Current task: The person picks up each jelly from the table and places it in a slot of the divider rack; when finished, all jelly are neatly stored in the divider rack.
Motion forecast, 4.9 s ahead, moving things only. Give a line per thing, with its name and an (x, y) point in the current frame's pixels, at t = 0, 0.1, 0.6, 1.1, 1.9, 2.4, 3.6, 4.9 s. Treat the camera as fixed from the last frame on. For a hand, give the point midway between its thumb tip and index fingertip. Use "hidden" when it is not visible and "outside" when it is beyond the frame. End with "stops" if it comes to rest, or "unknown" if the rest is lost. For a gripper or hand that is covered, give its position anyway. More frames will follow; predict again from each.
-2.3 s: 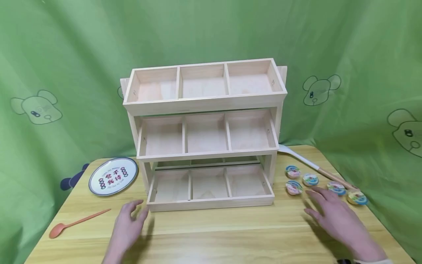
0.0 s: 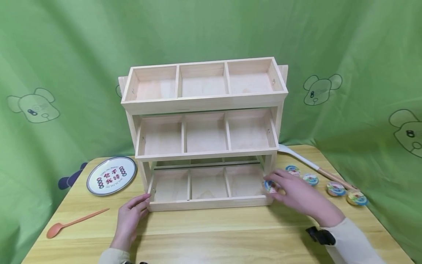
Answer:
colorful jelly cup: (269, 187) (263, 186) (231, 183) (216, 180) (197, 180) (186, 181) (162, 190) (161, 190)
right hand: (275, 186) (268, 186) (237, 183) (221, 181) (204, 181) (192, 182) (171, 190) (182, 190)

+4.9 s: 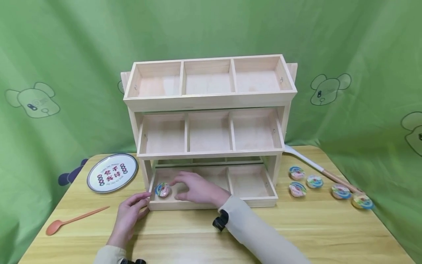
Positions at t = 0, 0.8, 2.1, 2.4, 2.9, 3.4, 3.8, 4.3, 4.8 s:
right hand: (184, 190) (210, 186) (254, 186) (265, 186) (283, 189) (298, 186) stops

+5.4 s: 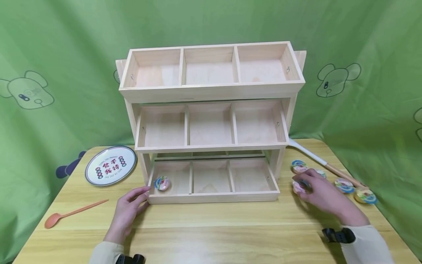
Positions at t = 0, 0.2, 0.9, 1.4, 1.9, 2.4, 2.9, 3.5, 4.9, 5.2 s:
colorful jelly cup: (301, 186) (300, 187) (291, 184) (279, 183) (264, 180) (248, 177) (231, 176) (208, 175) (177, 184) (177, 185)
right hand: (303, 185) (302, 187) (294, 183) (281, 181) (268, 180) (253, 176) (235, 176) (213, 176) (185, 185) (185, 185)

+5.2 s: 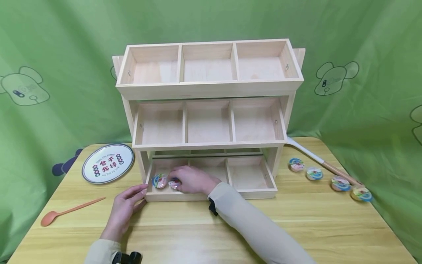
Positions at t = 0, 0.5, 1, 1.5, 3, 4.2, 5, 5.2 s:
right hand: (183, 183) (188, 180) (201, 181) (216, 180) (255, 179) (293, 175) (337, 176) (339, 177)

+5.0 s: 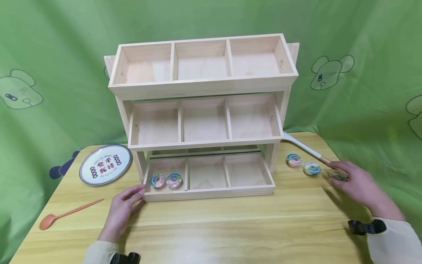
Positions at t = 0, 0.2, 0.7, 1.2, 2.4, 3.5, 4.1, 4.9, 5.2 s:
colorful jelly cup: (339, 177) (339, 177) (336, 177) (335, 176) (297, 175) (254, 174) (238, 172) (212, 175) (207, 179)
right hand: (335, 171) (337, 172) (337, 175) (336, 172) (298, 174) (258, 174) (242, 173) (216, 175) (211, 178)

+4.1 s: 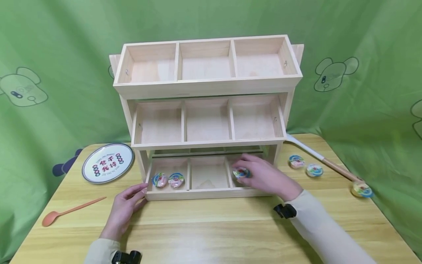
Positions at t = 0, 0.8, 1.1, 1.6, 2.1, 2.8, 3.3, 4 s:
colorful jelly cup: (241, 172) (215, 176) (209, 179) (203, 180) (199, 181) stops
right hand: (244, 174) (218, 175) (213, 179) (208, 180) (204, 181) (217, 176) (238, 174) (282, 175)

